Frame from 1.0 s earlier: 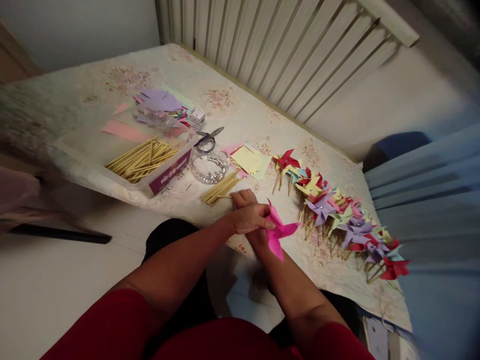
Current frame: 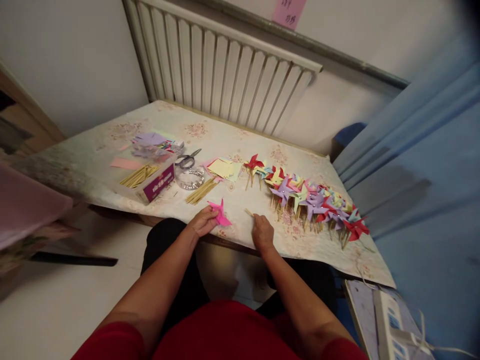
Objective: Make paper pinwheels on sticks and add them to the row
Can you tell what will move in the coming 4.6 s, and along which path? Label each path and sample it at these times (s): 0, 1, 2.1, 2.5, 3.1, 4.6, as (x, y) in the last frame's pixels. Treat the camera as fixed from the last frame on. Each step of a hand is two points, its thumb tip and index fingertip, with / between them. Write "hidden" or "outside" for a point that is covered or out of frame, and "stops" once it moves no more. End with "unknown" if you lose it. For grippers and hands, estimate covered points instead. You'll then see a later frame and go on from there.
thin wooden stick: (251, 215) (255, 219) (259, 220) (261, 220) (281, 221) (294, 236)
right hand: (257, 221)/(253, 216) (261, 224)/(257, 218) (265, 225)/(259, 222) (265, 225)/(260, 222) (279, 219)/(278, 213) (297, 222)/(292, 223)

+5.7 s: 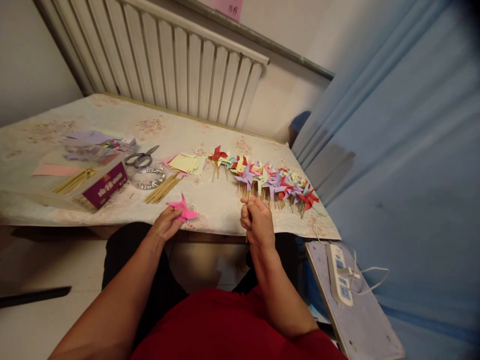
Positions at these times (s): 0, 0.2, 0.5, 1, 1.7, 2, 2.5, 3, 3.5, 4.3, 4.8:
thin wooden stick: (247, 217) (246, 218) (246, 218) (245, 218) (245, 219) (244, 219) (246, 220) (245, 220) (245, 220) (237, 212) (234, 211)
right hand: (247, 201)/(244, 201) (248, 201)/(244, 202) (244, 204)/(242, 200) (245, 203)/(241, 200) (246, 205)/(244, 200) (246, 202)/(244, 204) (246, 205)/(243, 202) (245, 207)/(243, 202) (244, 208)/(241, 201) (238, 202)/(235, 202) (239, 211)/(236, 214)

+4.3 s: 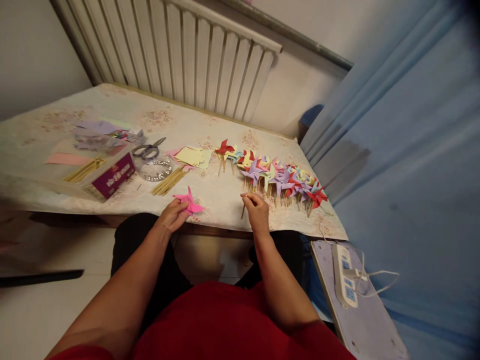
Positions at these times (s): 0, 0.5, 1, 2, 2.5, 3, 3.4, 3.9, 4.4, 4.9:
right hand: (246, 197)/(242, 197) (245, 206)/(242, 209) (246, 209)/(243, 211) (239, 207)/(238, 204) (241, 204)/(241, 205) (243, 204)/(243, 207) (243, 205)/(244, 209) (244, 204)/(243, 207) stops

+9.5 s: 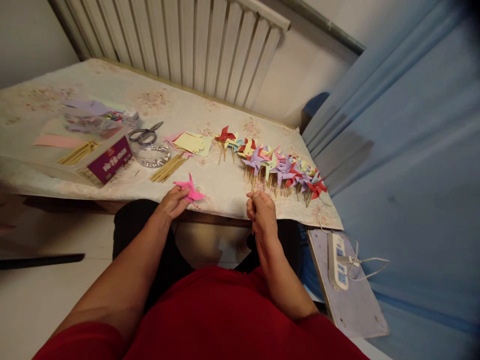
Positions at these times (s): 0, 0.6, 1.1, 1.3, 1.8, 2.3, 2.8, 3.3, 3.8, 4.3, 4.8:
pink paper pinwheel: (191, 190) (190, 189) (211, 203) (214, 208) (215, 208) (215, 209) (214, 209) (213, 210) stops
thin wooden stick: (252, 197) (252, 196) (237, 209) (233, 216) (231, 222) (228, 222) (226, 219) (224, 217) stops
left hand: (191, 190)/(189, 186) (192, 189)/(191, 184) (215, 204)/(210, 206) (218, 207)/(214, 208) (219, 209)/(214, 208) (219, 211)/(213, 209) stops
right hand: (253, 193)/(250, 195) (250, 195)/(246, 190) (236, 204)/(234, 195) (231, 209)/(231, 202) (225, 212)/(225, 207) (221, 212)/(223, 209) (220, 214)/(222, 210) stops

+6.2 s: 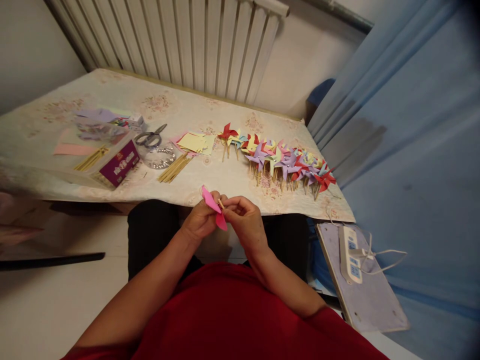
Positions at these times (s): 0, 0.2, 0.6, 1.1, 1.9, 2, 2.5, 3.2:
pink paper pinwheel: (214, 206) (214, 206) (215, 205) (218, 201) (217, 192) (217, 191) (219, 192) (217, 172)
thin wooden stick: (226, 212) (225, 212) (225, 211) (227, 211) (226, 213) (225, 212) (226, 212) (221, 192)
left hand: (221, 207)/(216, 205) (221, 206)/(216, 205) (223, 207)/(216, 205) (223, 203)/(219, 201) (220, 191)/(212, 193) (220, 191)/(213, 193) (222, 189)/(215, 193) (218, 171)/(214, 173)
right hand: (221, 210)/(222, 205) (221, 210)/(222, 205) (221, 210)/(221, 206) (222, 208)/(222, 205) (226, 217)/(226, 215) (225, 216)/(225, 216) (226, 215)/(227, 217) (220, 193)/(221, 196)

